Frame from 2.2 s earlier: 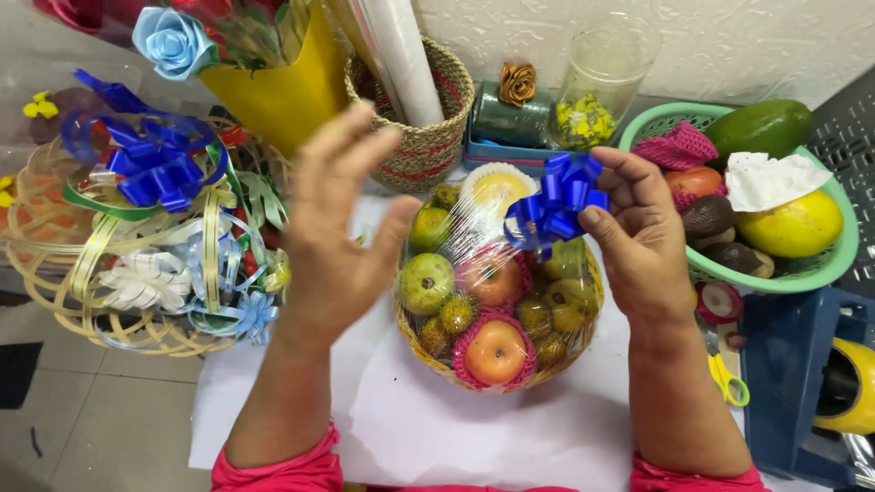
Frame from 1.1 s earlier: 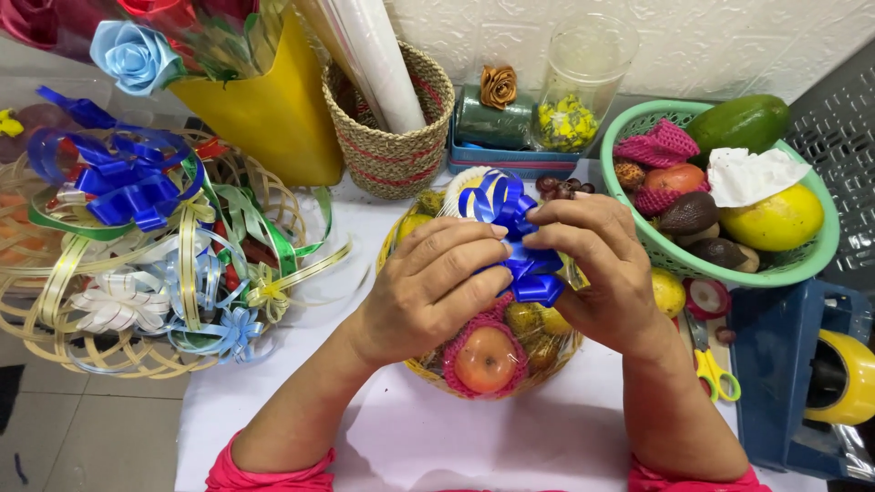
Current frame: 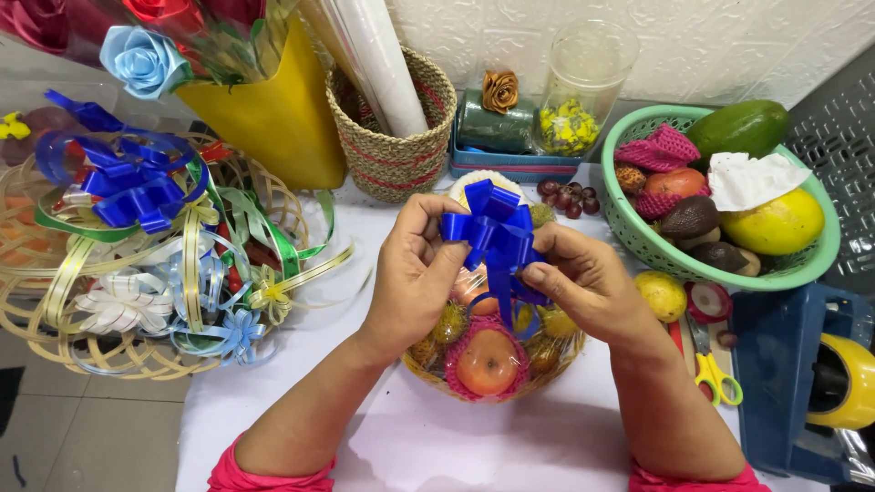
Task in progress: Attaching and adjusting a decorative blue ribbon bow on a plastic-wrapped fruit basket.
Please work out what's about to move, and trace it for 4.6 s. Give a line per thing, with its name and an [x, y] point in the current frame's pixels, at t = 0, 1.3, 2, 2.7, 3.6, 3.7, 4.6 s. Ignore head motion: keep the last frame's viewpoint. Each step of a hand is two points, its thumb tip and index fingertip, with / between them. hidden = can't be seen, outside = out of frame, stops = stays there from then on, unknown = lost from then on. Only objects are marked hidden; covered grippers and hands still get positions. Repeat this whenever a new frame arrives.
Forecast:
blue ribbon bow: [492, 230] [491, 240] [519, 228] [531, 219] [506, 215] [497, 207] [419, 162]
left hand: [462, 239]/[460, 214] [472, 225]/[466, 227] [509, 265]/[486, 173] [505, 272]/[508, 229] [486, 243]/[499, 224] [477, 238]/[489, 221] [407, 210]/[406, 192]
right hand: [526, 265]/[520, 264] [528, 288]/[529, 212] [537, 240]/[532, 200] [540, 229]/[540, 190] [512, 245]/[524, 185] [527, 239]/[550, 167] outside

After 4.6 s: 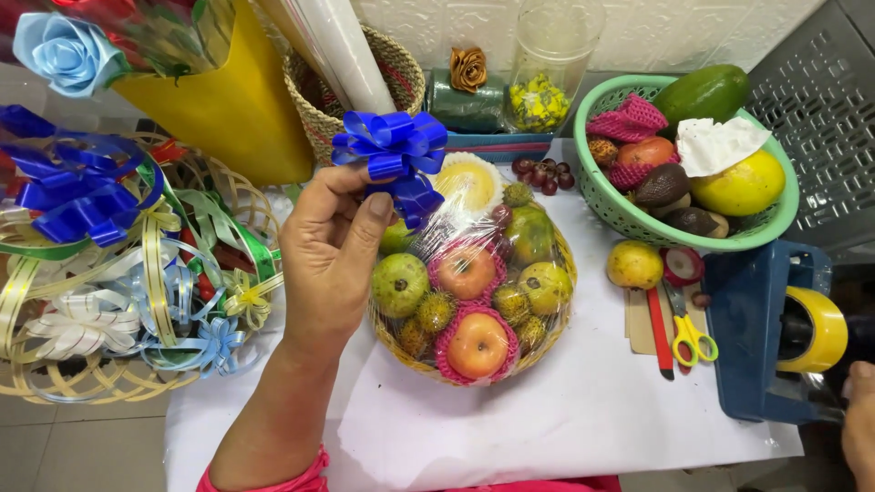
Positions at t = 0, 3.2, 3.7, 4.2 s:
blue ribbon bow: [391, 148] [411, 150] [408, 152] [435, 164]
left hand: [383, 199]/[380, 180] [400, 200]/[405, 180] [402, 195]/[411, 172] [423, 204]/[429, 184]

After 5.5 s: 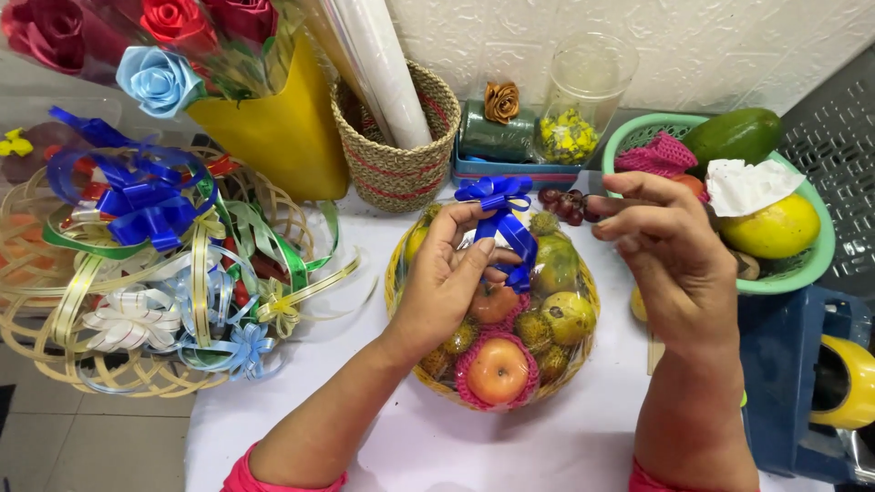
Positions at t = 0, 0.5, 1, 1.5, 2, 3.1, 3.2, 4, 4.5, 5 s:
blue ribbon bow: [495, 200] [510, 222] [528, 262] [501, 239] [496, 228] [506, 230] [505, 230] [501, 227] stops
left hand: [491, 241]/[489, 213] [500, 257]/[506, 230] [527, 319]/[529, 277] [510, 311]/[501, 259] [511, 317]/[507, 279] [490, 243]/[501, 230] [488, 242]/[500, 231] [488, 235]/[498, 229] stops
right hand: [619, 236]/[606, 230] [565, 219]/[563, 203] [555, 277]/[557, 228] [522, 252]/[530, 210] [516, 240]/[527, 200] [550, 215]/[546, 199] [564, 209]/[550, 206] [529, 253]/[522, 211] [517, 261]/[515, 211] [513, 259]/[516, 198]

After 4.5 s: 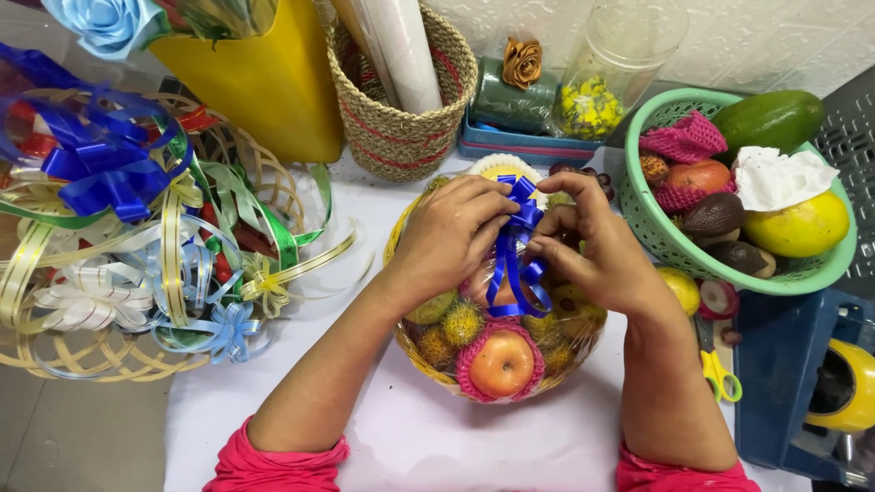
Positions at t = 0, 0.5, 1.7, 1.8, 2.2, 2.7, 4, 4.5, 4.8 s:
left hand: [508, 216]/[514, 212] [506, 213]/[512, 211] [509, 244]/[529, 194] [510, 240]/[528, 195] [510, 237]/[527, 183] [509, 285]/[516, 253] [508, 287]/[508, 254] [506, 285]/[507, 253] [504, 281]/[508, 259]
right hand: [534, 246]/[537, 190] [530, 243]/[540, 175] [530, 251]/[538, 175] [534, 248]/[538, 174] [535, 245]/[541, 175] [545, 239]/[544, 178] [549, 242]/[571, 163] [582, 236]/[585, 189] [557, 264]/[530, 241]

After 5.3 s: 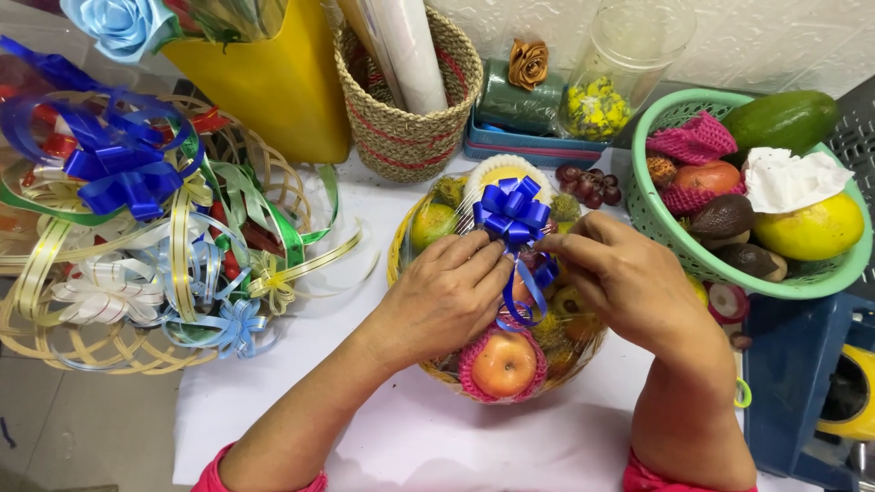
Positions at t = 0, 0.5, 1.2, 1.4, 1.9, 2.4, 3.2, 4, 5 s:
left hand: [504, 283]/[504, 266] [501, 289]/[509, 263] [527, 340]/[515, 286] [528, 323]/[514, 285] [500, 293]/[508, 284] [478, 271]/[491, 259] [505, 303]/[517, 284] [473, 298]/[489, 288] [489, 288]/[492, 231]
right hand: [568, 271]/[537, 248] [593, 269]/[559, 256] [562, 286]/[573, 272] [577, 289]/[578, 267] [543, 274]/[551, 257] [547, 260]/[541, 256] [539, 260]/[532, 249] [547, 259]/[534, 246] [566, 238]/[553, 209]

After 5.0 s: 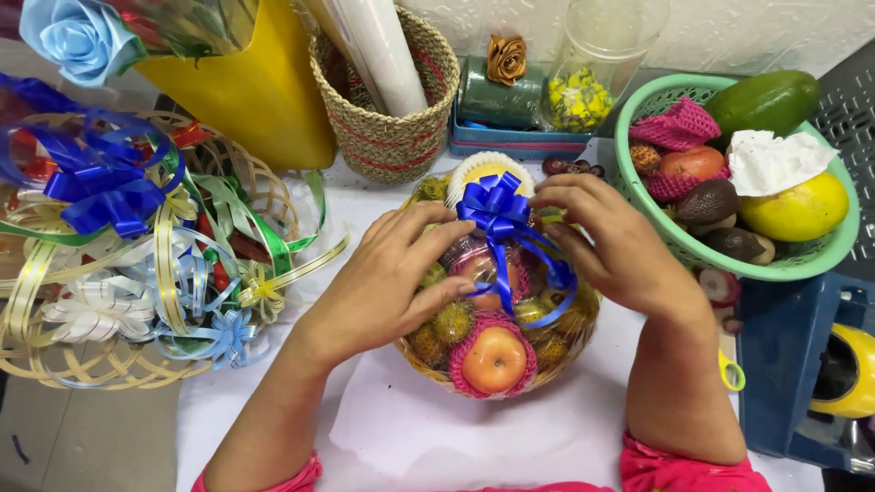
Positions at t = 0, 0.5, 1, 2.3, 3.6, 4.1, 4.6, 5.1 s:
left hand: [470, 287]/[472, 230] [468, 266]/[472, 205] [492, 305]/[499, 253] [509, 303]/[508, 240] stops
right hand: [546, 232]/[532, 205] [575, 226]/[555, 204] [566, 257]/[555, 240] [680, 335]/[671, 340] [538, 291]/[538, 265] [588, 320]/[574, 319] [592, 303]/[587, 295] [612, 264]/[611, 276]

